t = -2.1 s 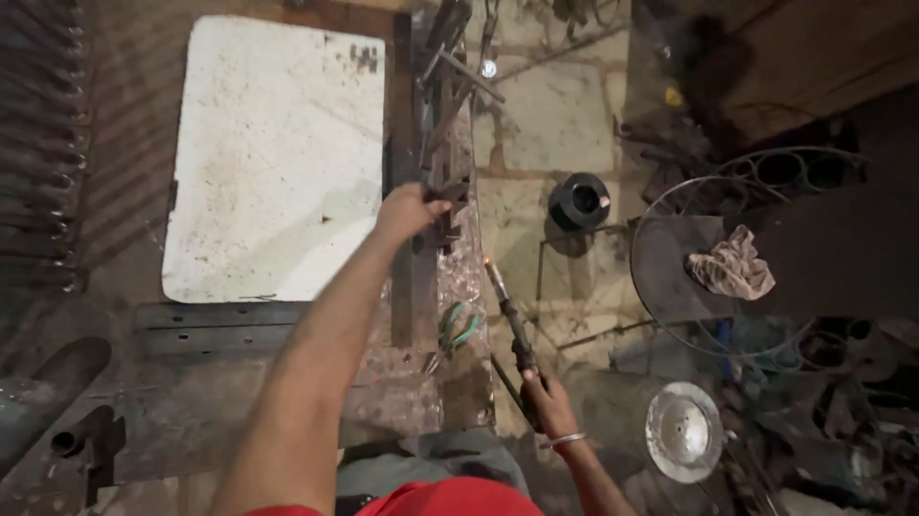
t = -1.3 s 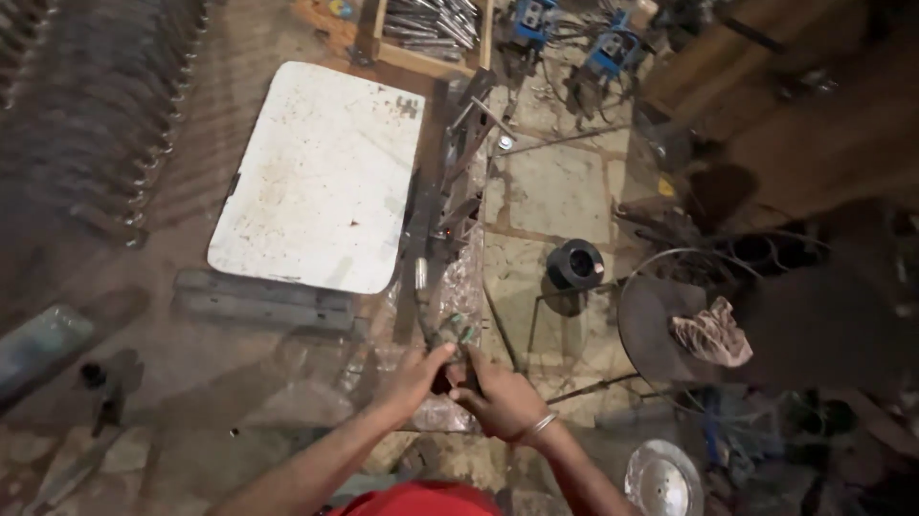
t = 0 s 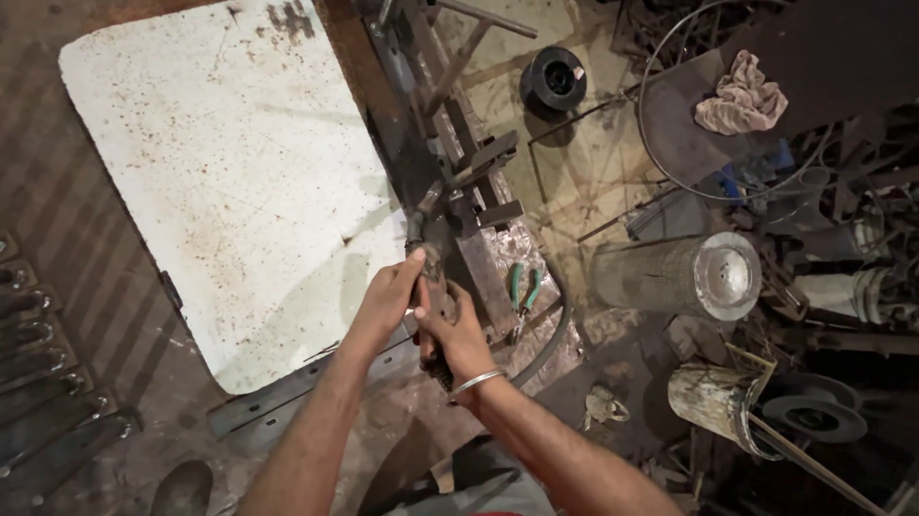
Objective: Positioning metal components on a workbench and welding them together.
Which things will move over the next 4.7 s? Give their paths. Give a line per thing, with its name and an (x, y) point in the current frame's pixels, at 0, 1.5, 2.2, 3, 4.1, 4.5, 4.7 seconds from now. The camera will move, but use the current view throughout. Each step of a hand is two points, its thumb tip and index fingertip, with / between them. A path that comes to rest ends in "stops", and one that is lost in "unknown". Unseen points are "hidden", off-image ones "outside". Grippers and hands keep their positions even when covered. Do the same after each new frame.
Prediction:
MIG welding torch with cable: (427, 272) (438, 280) (457, 282) (470, 278) (481, 274) stops
left hand: (416, 251)/(423, 300) (430, 262)/(446, 293) (451, 266)/(466, 297) (464, 266)/(482, 294) (478, 264)/(493, 293) stops
right hand: (418, 311)/(439, 282) (443, 316)/(452, 290) (475, 318)/(473, 294) (495, 314)/(489, 291) (512, 311)/(501, 287) stops

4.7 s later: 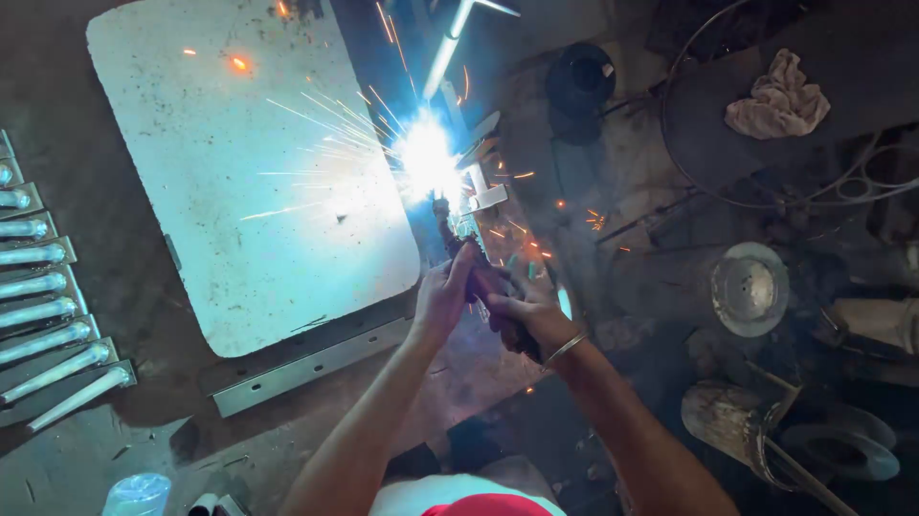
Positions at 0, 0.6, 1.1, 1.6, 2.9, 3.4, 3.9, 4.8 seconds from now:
MIG welding torch with cable: (467, 258) (472, 259) (475, 259) (477, 261) (503, 278) (590, 274) (557, 229) (542, 216)
left hand: (465, 249)/(480, 278) (472, 248)/(488, 276) (476, 251)/(489, 275) (479, 251)/(491, 276) (500, 268)/(493, 299) (631, 299)/(601, 316) (558, 239)/(530, 251) (552, 224)/(541, 243)
right hand: (490, 297)/(487, 271) (499, 297)/(492, 272) (503, 296)/(496, 270) (506, 299)/(498, 272) (531, 311)/(523, 269) (618, 304)/(596, 272) (580, 244)/(567, 237) (565, 225)/(554, 219)

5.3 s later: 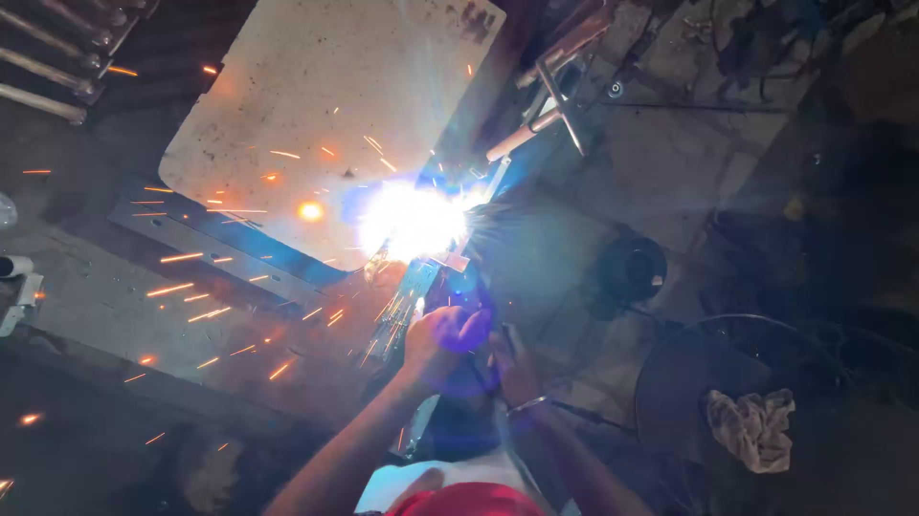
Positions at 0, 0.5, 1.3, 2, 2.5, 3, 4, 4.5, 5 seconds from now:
MIG welding torch with cable: (485, 312) (488, 316) (578, 325) outside outside outside outside (482, 84) (481, 100)
left hand: (481, 319)/(468, 328) (482, 324)/(463, 331) (532, 375)/(509, 369) (577, 292)/(551, 286) unknown
right hand: (493, 339)/(492, 340) (491, 336)/(495, 328) (588, 362)/(572, 346) outside outside outside outside (505, 70)/(474, 67) (497, 88)/(470, 81)

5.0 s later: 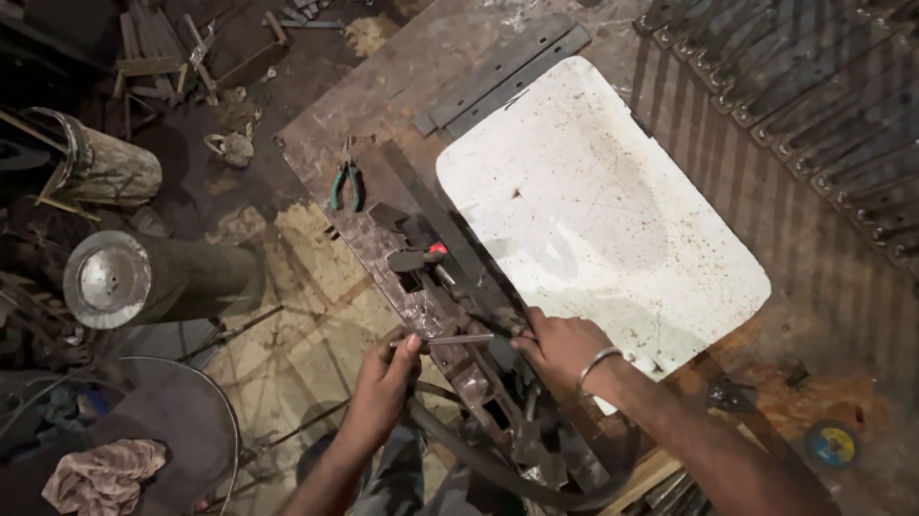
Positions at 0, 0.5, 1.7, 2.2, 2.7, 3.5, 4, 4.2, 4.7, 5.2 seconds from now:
MIG welding torch with cable: (514, 324) (522, 319) (522, 327) (519, 327) (520, 325) (518, 323) (520, 319) (550, 305) outside outside
left hand: (413, 338)/(420, 355) (414, 338)/(428, 351) (414, 342)/(425, 339) (413, 344)/(425, 349) (412, 339)/(428, 350) (414, 334)/(425, 342) (415, 328)/(428, 341) (415, 327)/(421, 338) (445, 426)/(452, 417) (405, 397)/(414, 385)
right hand: (516, 341)/(539, 325) (520, 343)/(542, 316) (518, 346)/(545, 326) (518, 345)/(547, 325) (520, 343)/(547, 326) (519, 342)/(545, 323) (518, 337)/(540, 315) (541, 321)/(554, 306) outside outside

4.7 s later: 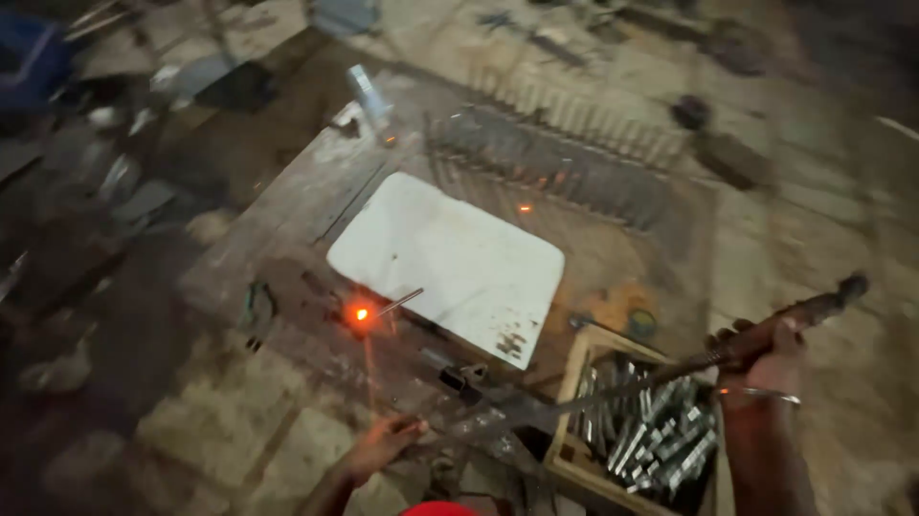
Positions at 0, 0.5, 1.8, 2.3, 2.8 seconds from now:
MIG welding torch with cable: (783, 324) (725, 394) (522, 332) stops
metal clamp with T-handle: (399, 318) (399, 318) (399, 318) (386, 307) (370, 295)
left hand: (420, 421)/(422, 427) (378, 413)/(379, 416) (353, 296)/(353, 283) (344, 295)/(344, 293) (347, 288)/(349, 283)
right hand: (785, 324)/(768, 318) (729, 438)/(735, 419) (424, 335)/(455, 326) (403, 318)/(410, 305) (347, 355)/(358, 312)

